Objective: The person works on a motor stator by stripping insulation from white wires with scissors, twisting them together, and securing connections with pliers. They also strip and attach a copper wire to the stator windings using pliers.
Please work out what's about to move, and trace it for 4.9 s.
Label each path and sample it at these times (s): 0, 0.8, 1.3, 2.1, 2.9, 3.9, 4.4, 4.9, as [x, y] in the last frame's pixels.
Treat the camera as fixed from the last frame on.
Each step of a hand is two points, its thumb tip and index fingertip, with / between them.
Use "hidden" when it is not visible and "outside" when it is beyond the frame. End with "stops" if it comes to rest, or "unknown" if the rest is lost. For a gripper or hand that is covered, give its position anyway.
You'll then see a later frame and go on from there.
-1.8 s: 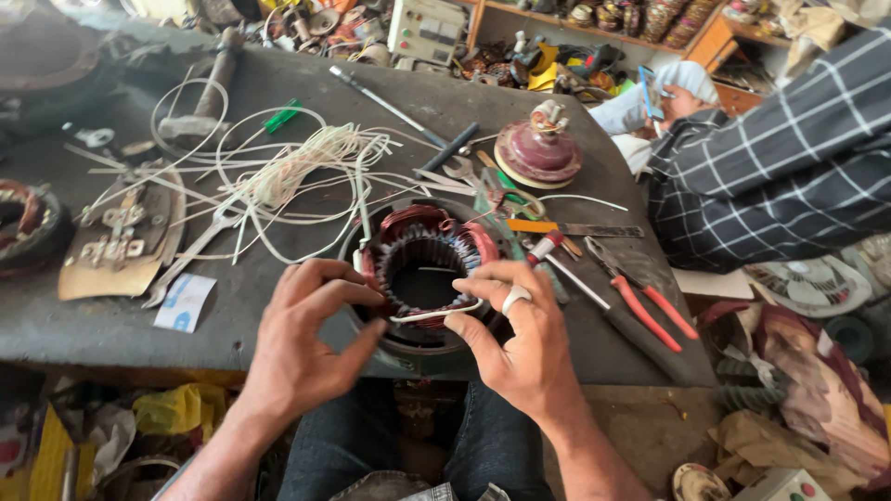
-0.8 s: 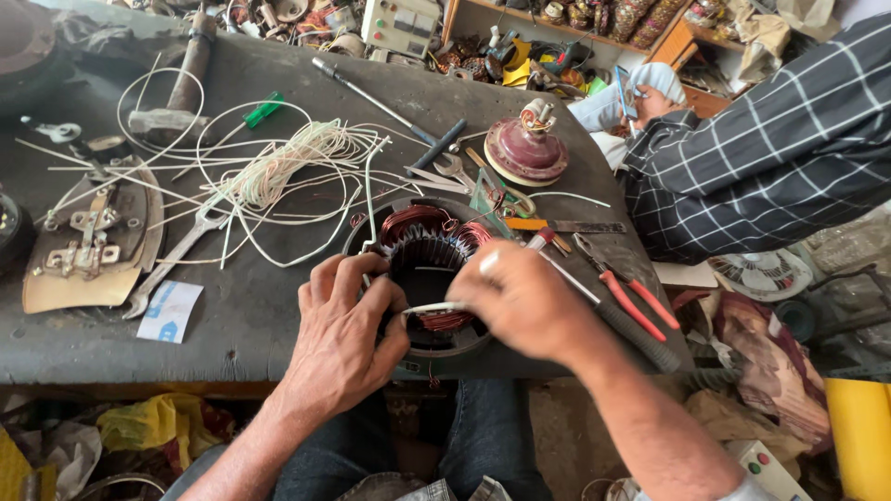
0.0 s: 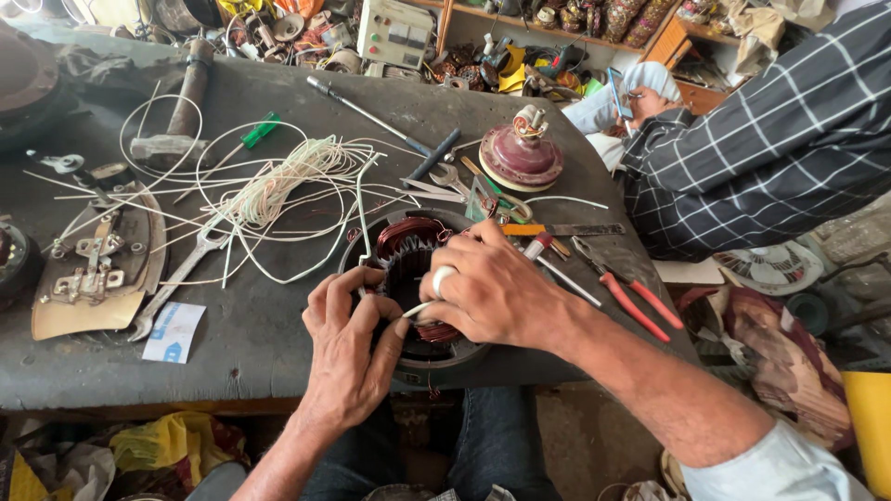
motor stator with copper windings in green housing: [412, 285] [431, 291] [432, 278] [433, 283] stops
left hand: [403, 325]/[398, 310] [402, 339]/[400, 318] [454, 329]/[451, 300] [443, 316]/[437, 302] [426, 347]/[435, 307] [374, 341]/[408, 323] [387, 329]/[405, 314] [387, 337]/[392, 322]
right hand: [423, 324]/[434, 305] [500, 323]/[474, 289] [482, 308]/[473, 296] [468, 308]/[465, 298] [483, 311]/[470, 301] [468, 341]/[439, 319] [467, 339]/[443, 309] [455, 339]/[432, 306]

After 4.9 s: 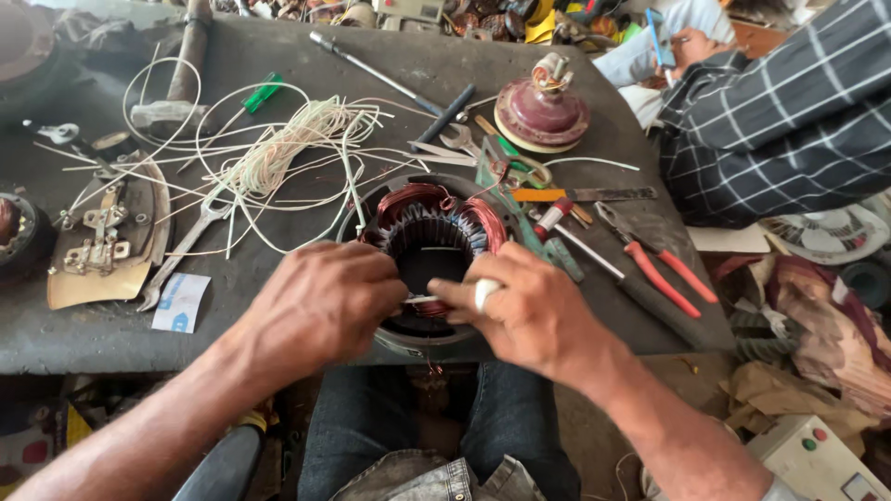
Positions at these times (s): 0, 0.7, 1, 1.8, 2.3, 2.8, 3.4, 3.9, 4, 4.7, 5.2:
left hand: [385, 311]/[389, 297] [435, 319]/[439, 309] [424, 330]/[431, 313] [422, 377]/[450, 355] [396, 336]/[413, 293] [391, 305]/[404, 296] [376, 322]/[412, 310] [380, 309]/[406, 303] [375, 313]/[408, 303] [404, 314]/[420, 297] [383, 319]/[420, 313]
right hand: [456, 315]/[430, 280] [497, 287]/[474, 281] [488, 294]/[477, 289] [625, 316]/[629, 304] [545, 328]/[544, 306] [477, 296]/[471, 288] [489, 299]/[467, 291] [463, 315]/[446, 289] [464, 314]/[447, 290] [479, 322]/[462, 287] [497, 300]/[462, 296]

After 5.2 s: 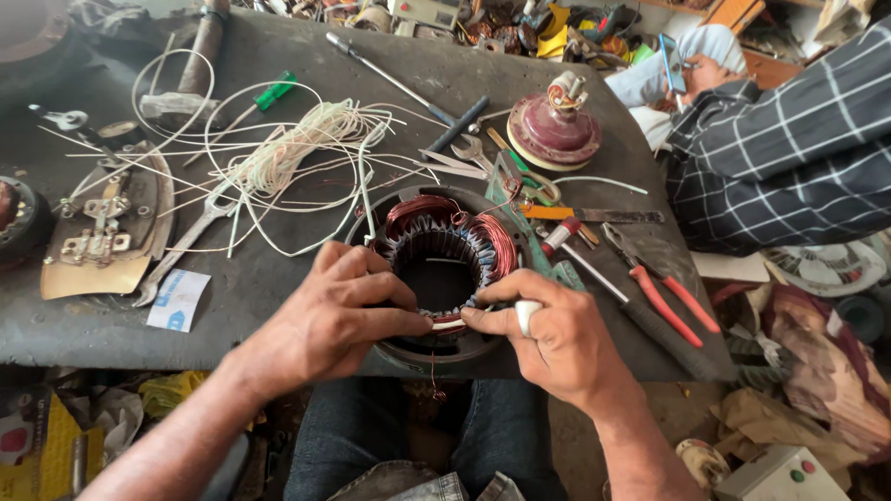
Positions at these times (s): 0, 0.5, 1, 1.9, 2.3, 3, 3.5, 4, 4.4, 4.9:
left hand: [387, 331]/[426, 327] [388, 331]/[425, 312] [402, 341]/[415, 305] [433, 399]/[429, 373] [436, 415]/[429, 408] [433, 453]/[430, 444] [405, 458]/[404, 446] [440, 427]/[458, 405] [469, 418]/[482, 407] [473, 425]/[474, 411]
right hand: [504, 318]/[469, 312] [485, 331]/[471, 289] [477, 339]/[478, 295] [449, 394]/[449, 379] [452, 403]/[449, 380] [447, 468]/[449, 457] [469, 448]/[468, 421] [465, 430]/[470, 416] [493, 457]/[509, 454] [499, 442]/[499, 410]

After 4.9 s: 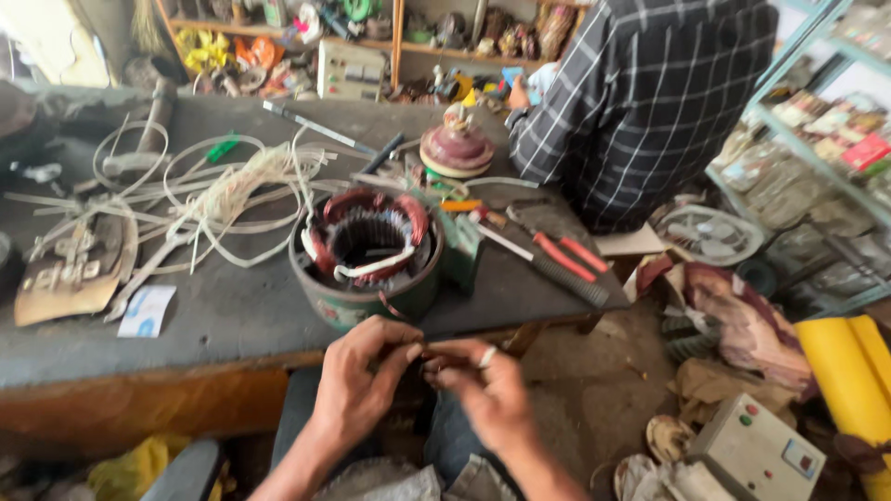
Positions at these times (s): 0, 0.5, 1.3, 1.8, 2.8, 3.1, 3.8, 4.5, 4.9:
left hand: [414, 348]/[412, 337] [375, 303]/[377, 276] [374, 294]/[391, 268] [376, 282]/[390, 266] [364, 295]/[388, 274] [367, 295]/[387, 273] [368, 285]/[385, 273] [368, 297]/[386, 277] [368, 293]/[383, 276]
right hand: [443, 373]/[439, 347] [419, 312]/[419, 294] [466, 275]/[462, 272] [522, 248]/[512, 263] [418, 328]/[409, 339] [435, 374]/[428, 385] [417, 343]/[421, 323] [460, 355]/[457, 358] [431, 326]/[440, 282]

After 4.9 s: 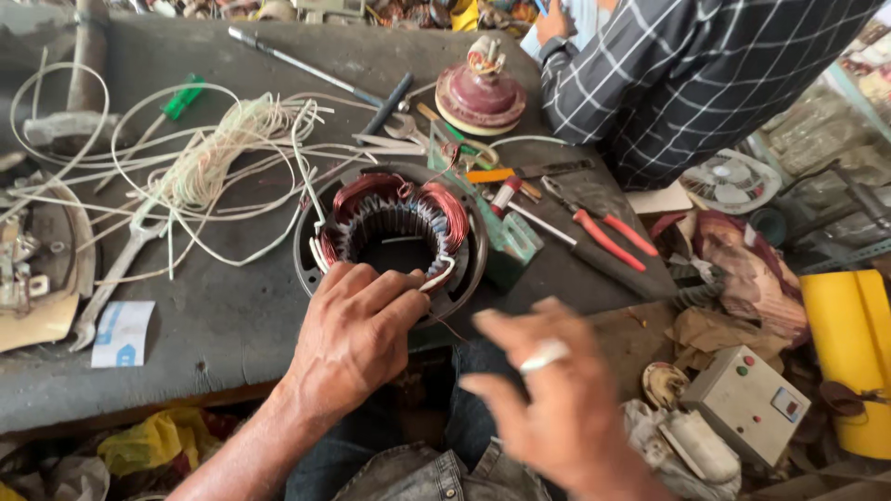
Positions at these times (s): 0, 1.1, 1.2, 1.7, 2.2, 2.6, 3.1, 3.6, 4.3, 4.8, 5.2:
left hand: [401, 321]/[420, 302] [401, 318]/[420, 299] [401, 316]/[423, 295] [410, 310]/[425, 274] [404, 313]/[423, 285] [400, 320]/[400, 275] [288, 285]/[280, 235] [288, 254]/[299, 210] [432, 214]/[413, 179] [495, 229]/[490, 202] [491, 214]/[481, 207]
right hand: [484, 369]/[495, 315] [532, 421]/[536, 418] [561, 402]/[557, 391] [482, 280]/[448, 259] [459, 273]/[441, 270] [491, 246]/[466, 202] [523, 190]/[461, 176] [525, 247]/[478, 200] [494, 191]/[485, 180] [522, 206]/[510, 199] [511, 217]/[502, 201]

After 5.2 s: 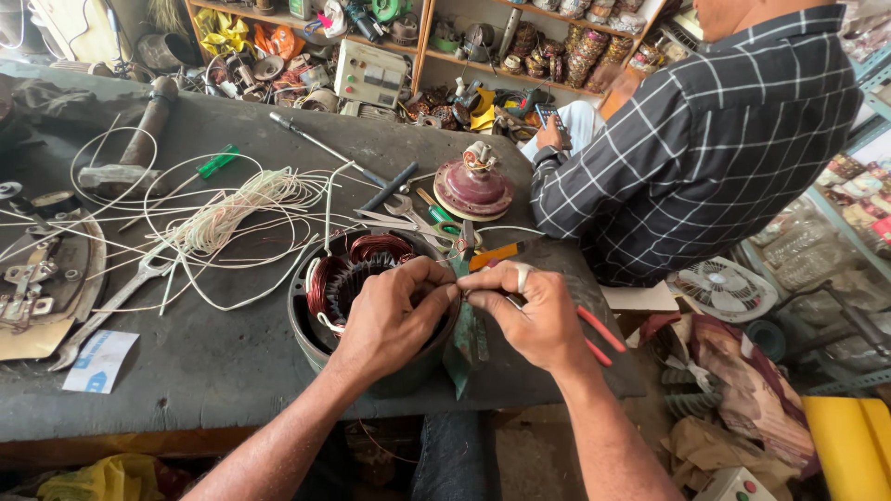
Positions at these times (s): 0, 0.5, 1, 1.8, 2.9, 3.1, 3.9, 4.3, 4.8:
left hand: [452, 290]/[447, 284] [454, 292]/[446, 289] [457, 301]/[458, 287] [455, 300]/[459, 290] [467, 307]/[460, 302] [469, 307]/[464, 300] [471, 307]/[472, 300] [470, 310]/[468, 307] [465, 308]/[461, 304]
right hand: [474, 296]/[467, 281] [498, 290]/[496, 291] [504, 276]/[504, 281] [510, 259]/[508, 261] [514, 271]/[507, 277] [546, 257]/[540, 264] [497, 307]/[496, 311] [508, 312]/[509, 316] [581, 275]/[575, 279]

